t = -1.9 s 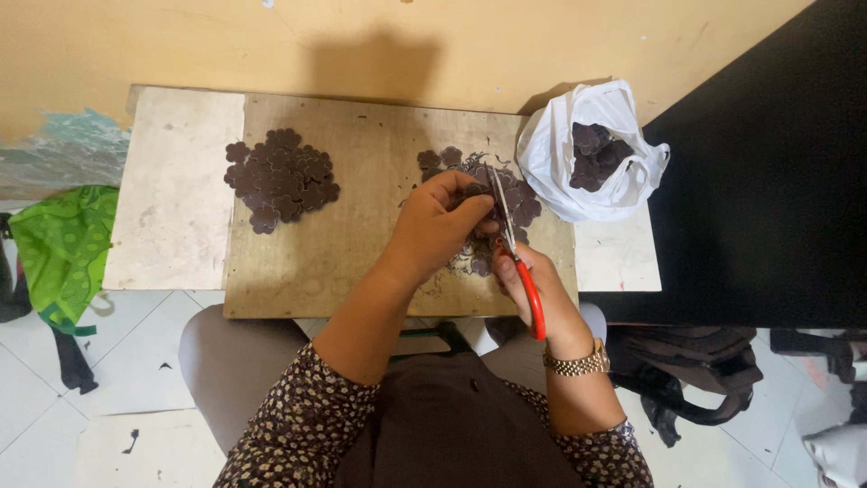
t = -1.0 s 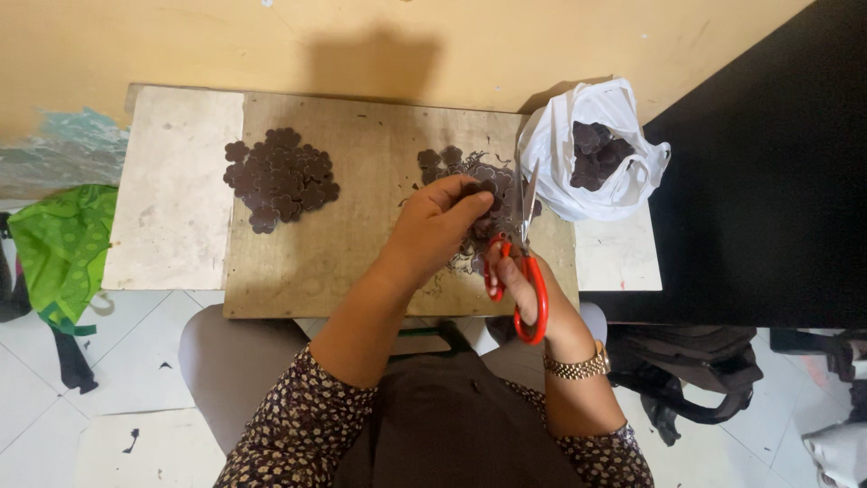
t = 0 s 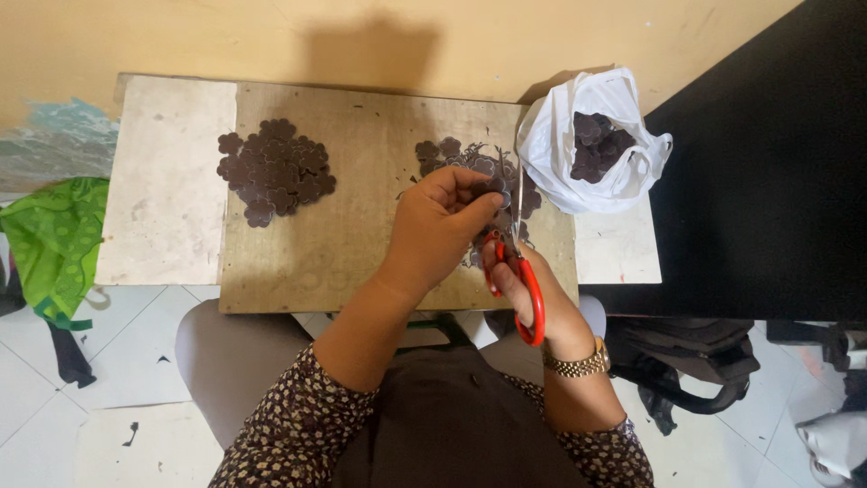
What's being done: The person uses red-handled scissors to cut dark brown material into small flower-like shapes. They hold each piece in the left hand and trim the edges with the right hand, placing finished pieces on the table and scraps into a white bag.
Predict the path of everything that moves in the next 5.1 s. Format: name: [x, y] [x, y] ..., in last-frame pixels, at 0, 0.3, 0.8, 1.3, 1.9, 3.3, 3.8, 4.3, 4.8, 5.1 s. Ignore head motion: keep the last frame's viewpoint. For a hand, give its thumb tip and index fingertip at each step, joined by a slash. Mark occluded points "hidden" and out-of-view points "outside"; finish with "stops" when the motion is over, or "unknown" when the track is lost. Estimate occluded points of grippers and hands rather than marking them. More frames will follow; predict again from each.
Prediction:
left hand: [495, 200]/[491, 187] [495, 194]/[492, 185] [490, 194]/[484, 183] [489, 198]/[492, 182] [491, 200]/[485, 168] [494, 188]/[485, 157] [487, 187]/[477, 153] [487, 195]/[472, 155] [488, 197]/[472, 158] [491, 202]/[477, 163]
right hand: [493, 267]/[491, 272] [504, 259]/[498, 278] [511, 259]/[500, 277] [510, 265]/[484, 270] [515, 270]/[487, 281] [515, 265]/[507, 276] [510, 264]/[502, 275] [509, 266]/[502, 275] stops

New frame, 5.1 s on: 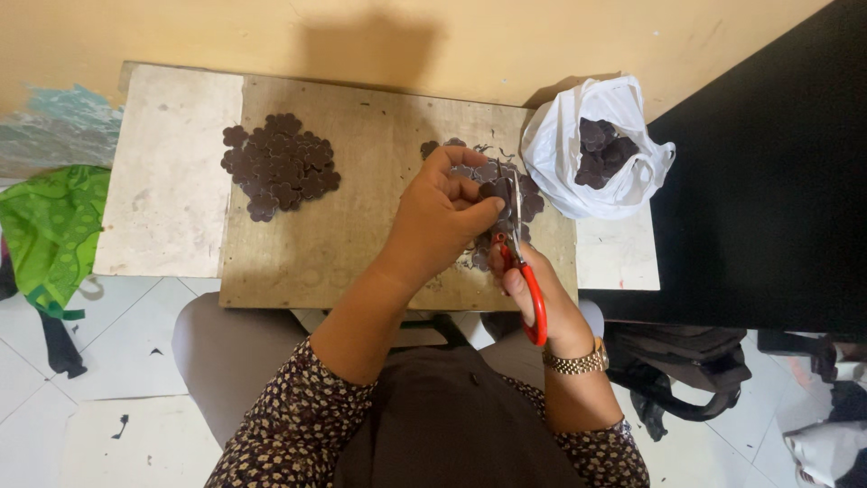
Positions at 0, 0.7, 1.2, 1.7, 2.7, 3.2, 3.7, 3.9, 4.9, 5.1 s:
left hand: [496, 204]/[484, 165] [502, 206]/[492, 193] [498, 207]/[493, 203] [503, 214]/[503, 212] [499, 204]/[495, 202] [501, 210]/[500, 206] [497, 206]/[497, 206] [500, 206]/[500, 203] [499, 205]/[496, 200] [500, 200]/[496, 195]
right hand: [513, 273]/[500, 275] [516, 274]/[490, 269] [520, 276]/[487, 281] [523, 273]/[486, 268] [512, 273]/[488, 276] [517, 273]/[478, 255] [511, 266]/[486, 271] [510, 261]/[488, 264] [514, 264]/[499, 280] [512, 261]/[494, 277]

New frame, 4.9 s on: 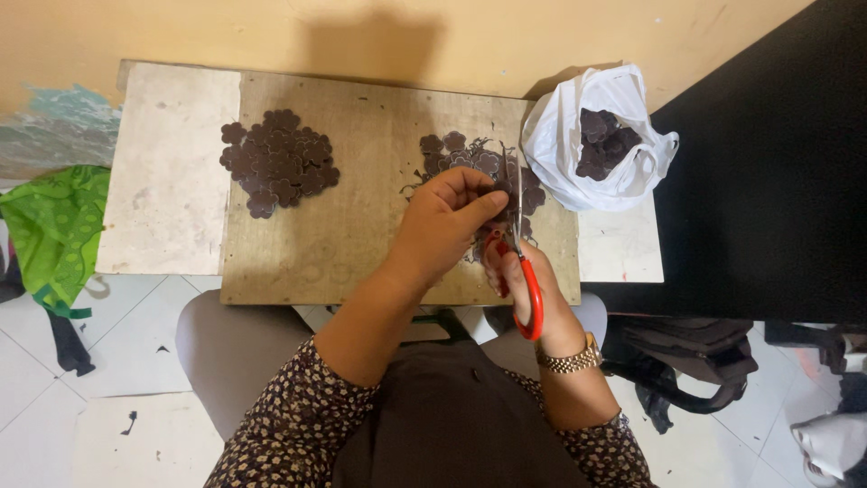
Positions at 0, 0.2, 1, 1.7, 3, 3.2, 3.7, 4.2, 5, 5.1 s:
dark brown flower cutout: [499, 195] [499, 193] [494, 188] [489, 192] [484, 197] [485, 196] [487, 192] [482, 189] [449, 182] [421, 180]
left hand: [499, 199]/[496, 193] [500, 193]/[496, 189] [494, 188]/[494, 184] [490, 193]/[489, 192] [489, 197]/[489, 195] [488, 197]/[489, 195] [491, 194]/[491, 195] [487, 196]/[486, 190] [443, 189]/[449, 178] [422, 184]/[422, 174]
right hand: [515, 258]/[500, 275] [512, 254]/[495, 271] [507, 250]/[496, 269] [503, 257]/[491, 269] [506, 262]/[498, 281] [508, 262]/[499, 282] [510, 259]/[502, 280] [508, 261]/[501, 284] [481, 252]/[483, 266] [477, 255]/[485, 271]

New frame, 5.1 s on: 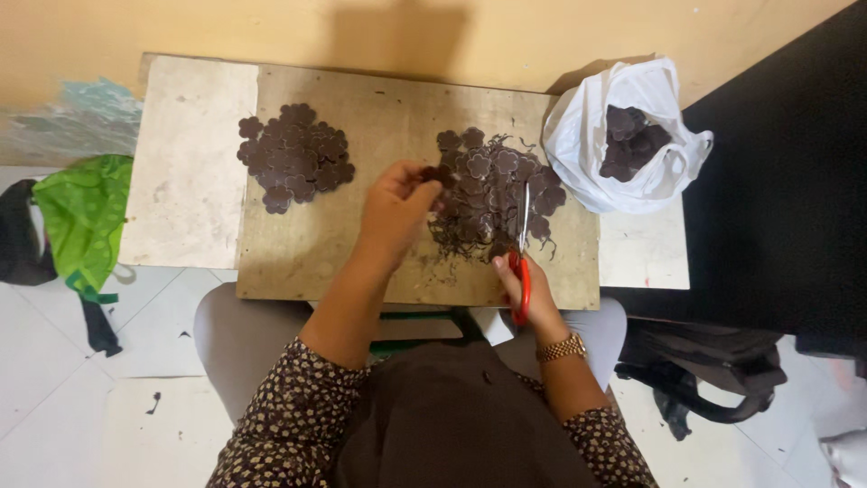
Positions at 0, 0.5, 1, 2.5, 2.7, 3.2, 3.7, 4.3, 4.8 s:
red-handled scissors: [522, 255] [526, 252] [533, 255] [541, 238] [539, 241] [568, 255] stops
dark brown flower cutout: [438, 178] [458, 193] [566, 190] hidden hidden hidden hidden hidden hidden
left hand: [438, 182]/[438, 171] [459, 196]/[457, 191] [557, 200]/[558, 189] [346, 180]/[284, 144] [374, 190]/[312, 156] [392, 175]/[341, 135] [468, 211]/[454, 179] [514, 203]/[498, 175] [502, 202]/[499, 174]
right hand: [493, 255]/[500, 270] [504, 235]/[501, 260] [523, 226]/[512, 252] [529, 228]/[519, 250] [526, 229]/[517, 249] [559, 235]/[545, 253] [547, 233]/[531, 257] [546, 228]/[533, 251] [544, 226]/[532, 250]

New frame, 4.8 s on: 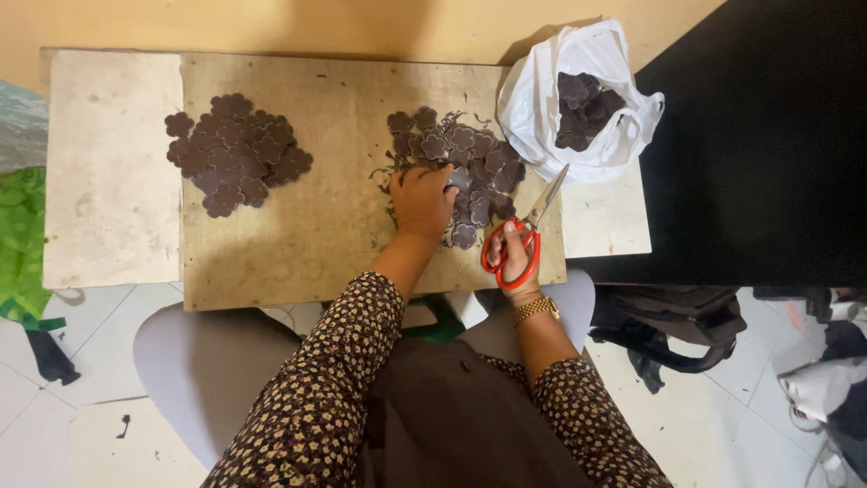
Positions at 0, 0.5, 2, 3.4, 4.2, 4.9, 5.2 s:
red-handled scissors: [528, 226] [527, 226] [527, 227] [538, 188] [502, 208] [496, 215] [495, 214]
dark brown piece with flower outline: hidden hidden hidden [477, 164] [503, 123] [481, 135] [482, 136]
left hand: [464, 182]/[457, 153] [445, 188]/[445, 175] [412, 161]/[411, 159] [452, 165]/[452, 146] [487, 149]/[489, 112] [477, 153]/[447, 109] [478, 152]/[449, 109]
right hand: [507, 203]/[497, 229] [507, 206]/[496, 235] [507, 206]/[496, 236] [475, 201]/[493, 201] [463, 226]/[458, 206] [465, 236]/[454, 220] [467, 225]/[455, 220]

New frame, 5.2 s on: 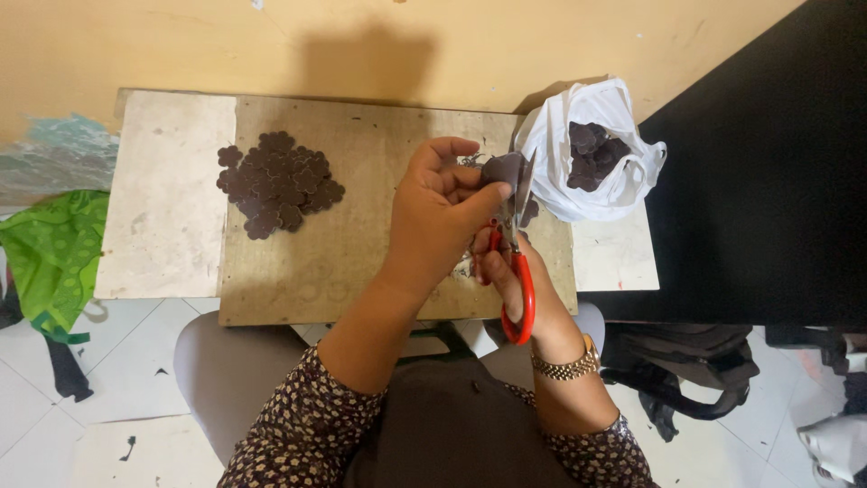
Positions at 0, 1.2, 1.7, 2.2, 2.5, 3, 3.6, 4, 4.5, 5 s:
red-handled scissors: [512, 244] [569, 226] [593, 230] [607, 231] [603, 230] [557, 232] [512, 249] [511, 251] stops
dark brown piece with flower outline: [503, 174] [517, 206] [511, 221] [514, 203] [514, 206] [503, 197] [493, 188] [491, 190] stops
left hand: [499, 188]/[474, 150] [501, 204]/[513, 190] [504, 206]/[516, 204] [495, 203]/[499, 208] [501, 210]/[504, 208] [486, 200]/[495, 182] [482, 192]/[481, 192] [489, 199]/[483, 195] stops
right hand: [486, 253]/[474, 249] [529, 224]/[522, 219] [524, 225]/[542, 227] [550, 222]/[559, 224] [535, 221]/[556, 220] [508, 246]/[519, 239] [488, 265]/[468, 255] [495, 268]/[472, 265] [502, 271]/[473, 271] [510, 273]/[487, 284]

